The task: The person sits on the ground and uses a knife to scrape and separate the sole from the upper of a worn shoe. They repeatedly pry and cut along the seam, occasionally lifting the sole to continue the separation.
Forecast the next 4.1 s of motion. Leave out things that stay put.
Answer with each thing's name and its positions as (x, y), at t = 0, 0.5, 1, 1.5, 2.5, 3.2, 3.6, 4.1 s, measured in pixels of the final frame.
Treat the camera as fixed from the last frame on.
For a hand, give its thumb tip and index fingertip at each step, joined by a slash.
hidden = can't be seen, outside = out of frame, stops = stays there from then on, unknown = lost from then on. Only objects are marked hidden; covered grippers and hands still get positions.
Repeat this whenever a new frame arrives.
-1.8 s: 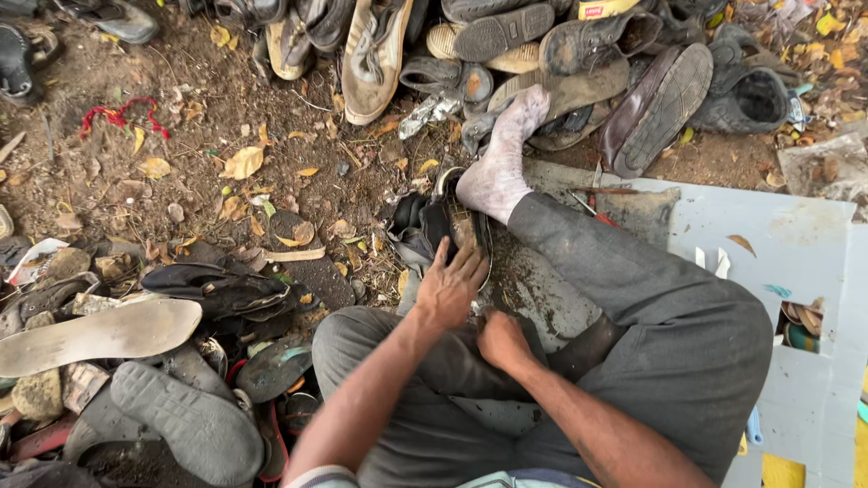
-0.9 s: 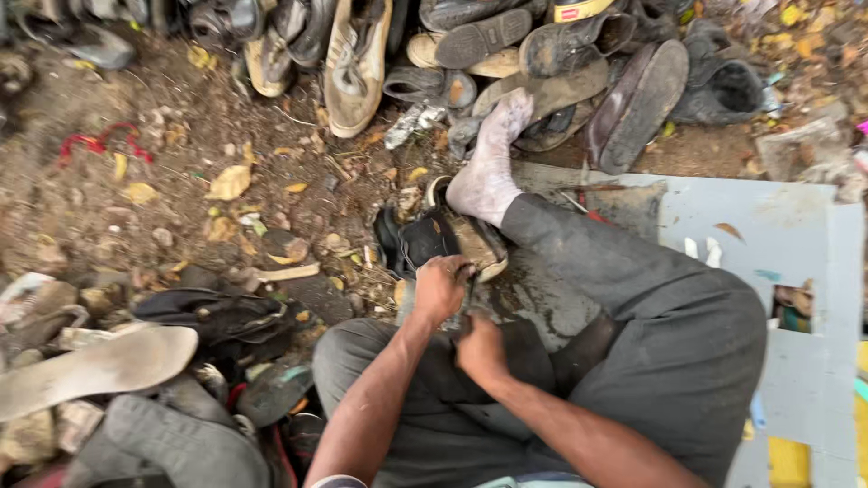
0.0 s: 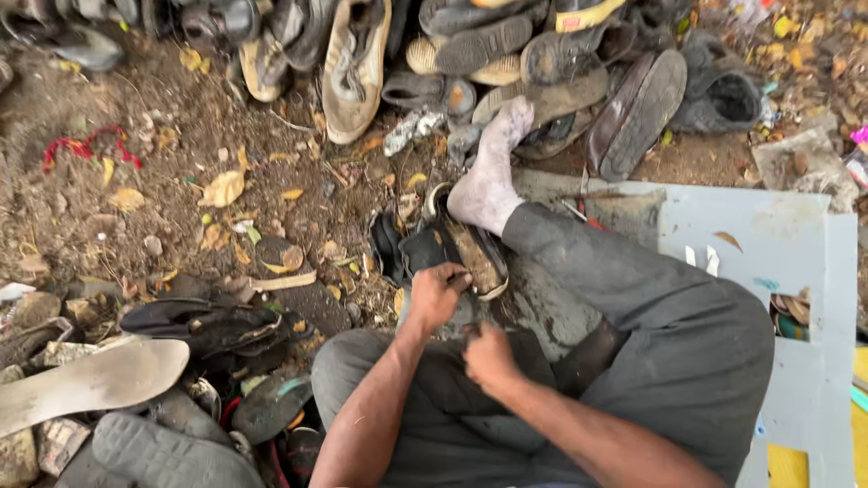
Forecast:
red-handled knife: (475, 323) (476, 268) (419, 225) (415, 237) (441, 273) (453, 288) (466, 314) (528, 340)
black sneaker upper: (418, 253) (407, 269) (408, 273) (405, 276) (402, 279) (381, 285) (383, 302) (395, 313)
white-rimmed sneaker sole: (475, 253) (447, 260) stops
left hand: (466, 279)/(463, 273) (446, 256)/(419, 222) (426, 244)/(417, 245) (416, 246)/(413, 255) (410, 253)/(405, 266) (450, 311)/(423, 273) (440, 322)/(438, 326) (452, 357)/(446, 361)
right hand: (468, 330)/(462, 336) (485, 288)/(483, 259) (432, 236)/(422, 219) (443, 253)/(424, 230) (459, 287)/(438, 261) (466, 296)/(452, 279) (494, 327)/(465, 305) (547, 352)/(526, 334)

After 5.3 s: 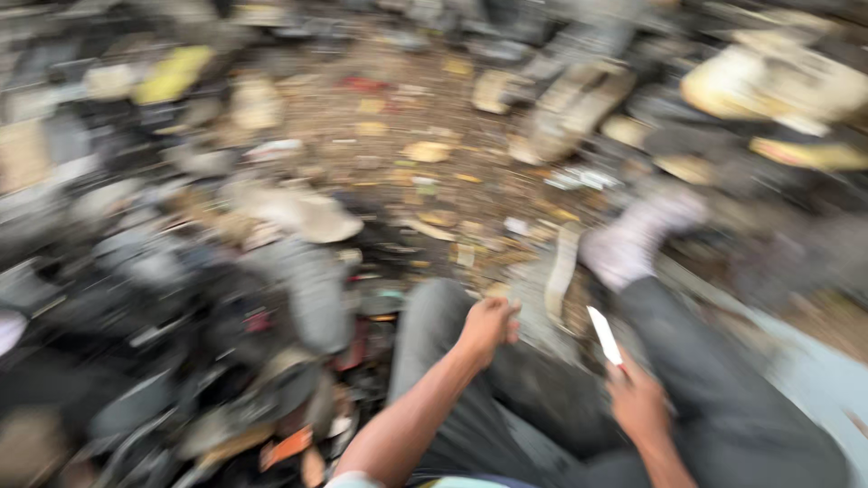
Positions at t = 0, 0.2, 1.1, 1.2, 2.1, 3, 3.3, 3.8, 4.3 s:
red-handled knife: (609, 344) (651, 359) (634, 340) (632, 339) (809, 211) (608, 347) (619, 335) (599, 338) (571, 291)
white-rimmed sneaker sole: (575, 285) (583, 290) outside hidden hidden hidden hidden hidden hidden
small dusty black shoe: (772, 170) (772, 170) (772, 170) (772, 170) (760, 165) (564, 254) (575, 243) (592, 269) (590, 257)
left hand: (509, 305)/(504, 303) (572, 313)/(557, 322) (300, 16)/outside (414, 107)/(405, 73) (582, 281)/(573, 279) (569, 248)/(555, 241) (562, 320)/(556, 313) (560, 301)/(560, 302) (560, 300)/(561, 301)
right hand: (611, 369)/(618, 345) (654, 388)/(663, 367) unknown

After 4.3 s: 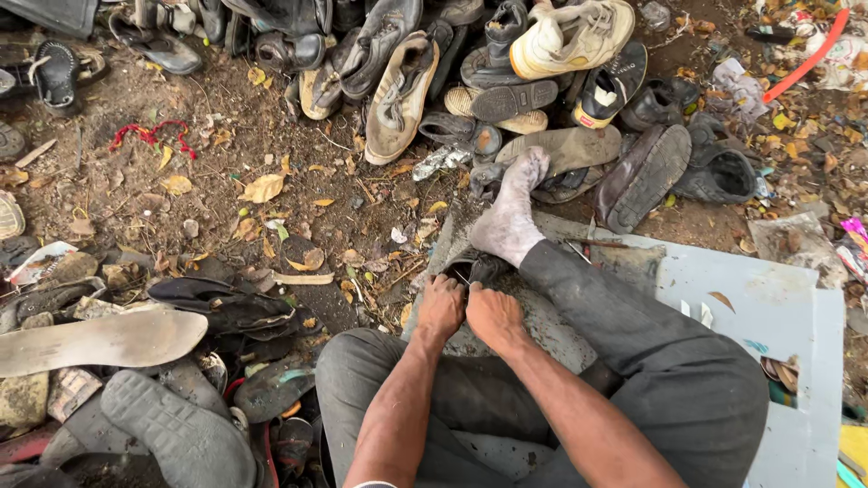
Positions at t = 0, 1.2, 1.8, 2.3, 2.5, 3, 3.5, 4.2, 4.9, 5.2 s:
red-handled knife: (465, 282) (468, 321) (493, 321) (504, 339) (504, 317) (496, 326) (515, 319) (494, 322) (508, 303) (486, 304)
small dusty black shoe: (471, 271) (475, 269) (514, 274) (537, 279) (540, 281) (537, 271) (525, 271) (460, 273) (468, 278) (478, 265)
left hand: (460, 293)/(461, 293) (463, 291)/(458, 282) (499, 300)/(496, 301) (512, 291)/(512, 290) (513, 299)/(514, 298) (503, 306)/(506, 296) (498, 323)/(495, 320) (480, 261)/(476, 260) (487, 266)/(476, 279) (488, 263)/(473, 278)
right hand: (479, 298)/(483, 294) (473, 320)/(474, 325) (489, 343)/(482, 340) (496, 342)/(498, 346) (495, 337)/(494, 339) (490, 326)/(486, 328) (508, 344)/(500, 336) (484, 336)/(485, 340) (512, 317)/(516, 323) (484, 316)/(482, 313)

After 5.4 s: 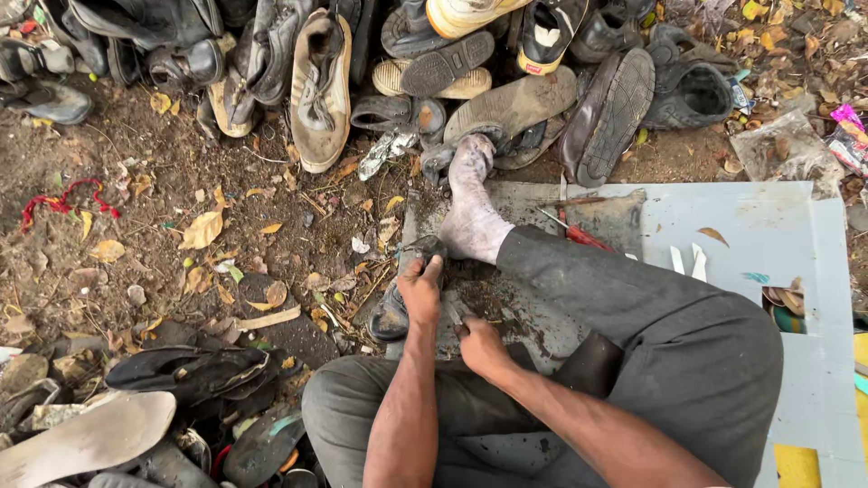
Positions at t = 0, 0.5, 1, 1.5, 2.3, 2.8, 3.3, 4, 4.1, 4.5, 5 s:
red-handled knife: (457, 319) (454, 327) (466, 309) (482, 336) (480, 347) (474, 355) (439, 256) (455, 345) (458, 336) (458, 348) (497, 309)
small dusty black shoe: (406, 289) (414, 286) (450, 271) (462, 268) (440, 270) (419, 276) (402, 276) (391, 300) (393, 299) (392, 342) (296, 431)
small brown sole: hidden hidden hidden hidden (474, 302) (455, 311) stops
left hand: (437, 258)/(434, 274) (417, 250)/(417, 245) (459, 297)/(435, 266) (475, 289)/(440, 269) (460, 272)/(429, 268) (442, 279)/(436, 268) (427, 288)/(407, 280) (413, 306)/(391, 299) (411, 311)/(391, 311) (414, 343)/(397, 342) (302, 418)/(296, 417)
right hand: (461, 326)/(459, 322) (459, 341)/(457, 339) (467, 310)/(472, 311) (481, 342)/(479, 342) (474, 370)/(466, 362) (475, 376)/(477, 384) (456, 273)/(444, 254) (471, 347)/(451, 328) (473, 355)/(459, 344) (477, 357)/(467, 351) (514, 328)/(505, 306)

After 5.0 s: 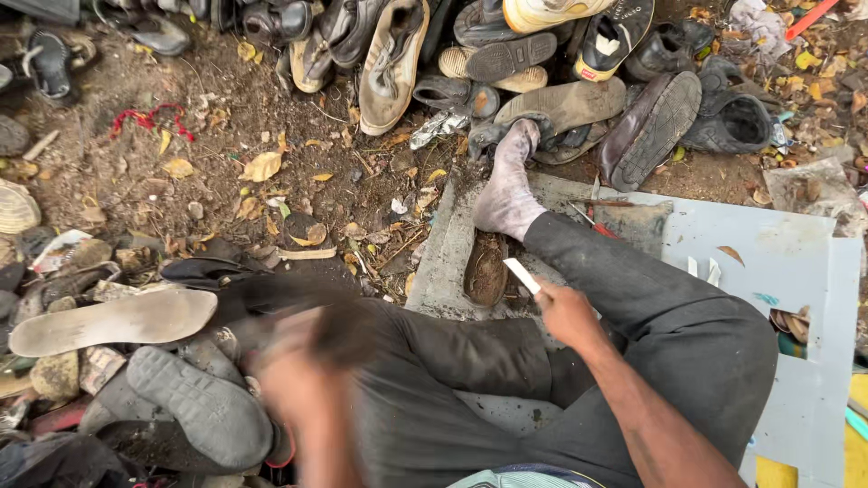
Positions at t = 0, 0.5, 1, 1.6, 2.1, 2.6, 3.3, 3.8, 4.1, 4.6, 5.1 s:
red-handled knife: (525, 278) (532, 260) (534, 247) (647, 144) (622, 200) (505, 250) (514, 290) (563, 316) (534, 316) (576, 291) (554, 287)
small brown sole: (486, 267) (490, 263) (344, 271) hidden hidden hidden hidden hidden hidden hidden hidden
brown leather shoe upper: (629, 123) (629, 123) (629, 123) (638, 120) (590, 154) (435, 224) (428, 227) (315, 244) hidden hidden hidden
grey treaded sole: (658, 131) (658, 131) (658, 131) (677, 114) (609, 144) (490, 221) (483, 277) (530, 312) (502, 321) (332, 258) hidden
left hand: (339, 323)/(334, 320) (464, 271)/(465, 282) (339, 282)/(356, 283) (456, 241)/(447, 231) (485, 235)/(475, 217) (414, 239)/(411, 239) (368, 227)/(366, 229) (298, 252)/(313, 243) (195, 315)/(206, 300) (247, 256)/(239, 252) (290, 199)/(299, 200)
right hand: (537, 297)/(532, 278) (541, 274)/(540, 256) (542, 270)/(543, 249) (613, 155)/(643, 169) (586, 208)/(606, 214) (477, 269)/(488, 263) (496, 326)/(498, 315) (544, 349)/(541, 337) (526, 355)/(524, 336) (527, 301)/(524, 290) (531, 289)/(523, 286)

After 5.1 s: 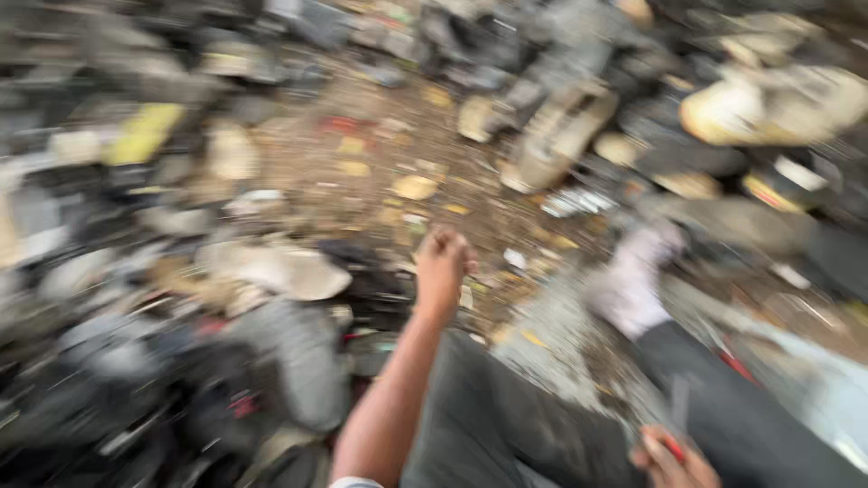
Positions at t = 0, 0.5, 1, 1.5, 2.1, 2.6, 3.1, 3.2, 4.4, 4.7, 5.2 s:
red-handled knife: (677, 426) (791, 327) (865, 230) (754, 320) (688, 423) (673, 411) (652, 390) (647, 388) (630, 341) (622, 363) (617, 330)
dark shoe with tan sole: (726, 224) (726, 224) (745, 244) (733, 241) (574, 339) (596, 342) (581, 346) (576, 345) stops
left hand: (451, 244)/(455, 247) (580, 330)/(570, 323) (590, 331)/(582, 331) (580, 321)/(581, 332) (585, 330)/(556, 294) (614, 377)/(608, 335) (616, 340)/(622, 325) (611, 342)/(620, 332) (610, 343)/(598, 339) (604, 340)/(591, 341) (599, 332)/(589, 331)
right hand: (650, 417)/(639, 410) (772, 334)/(763, 340) (802, 265)/(832, 246) (756, 324)/(757, 307) (658, 427)/(669, 411) (659, 418)/(663, 405) (652, 414)/(652, 406) (649, 410)/(651, 403) (636, 366)/(635, 357) (625, 383)/(624, 380) (628, 349)/(629, 329)

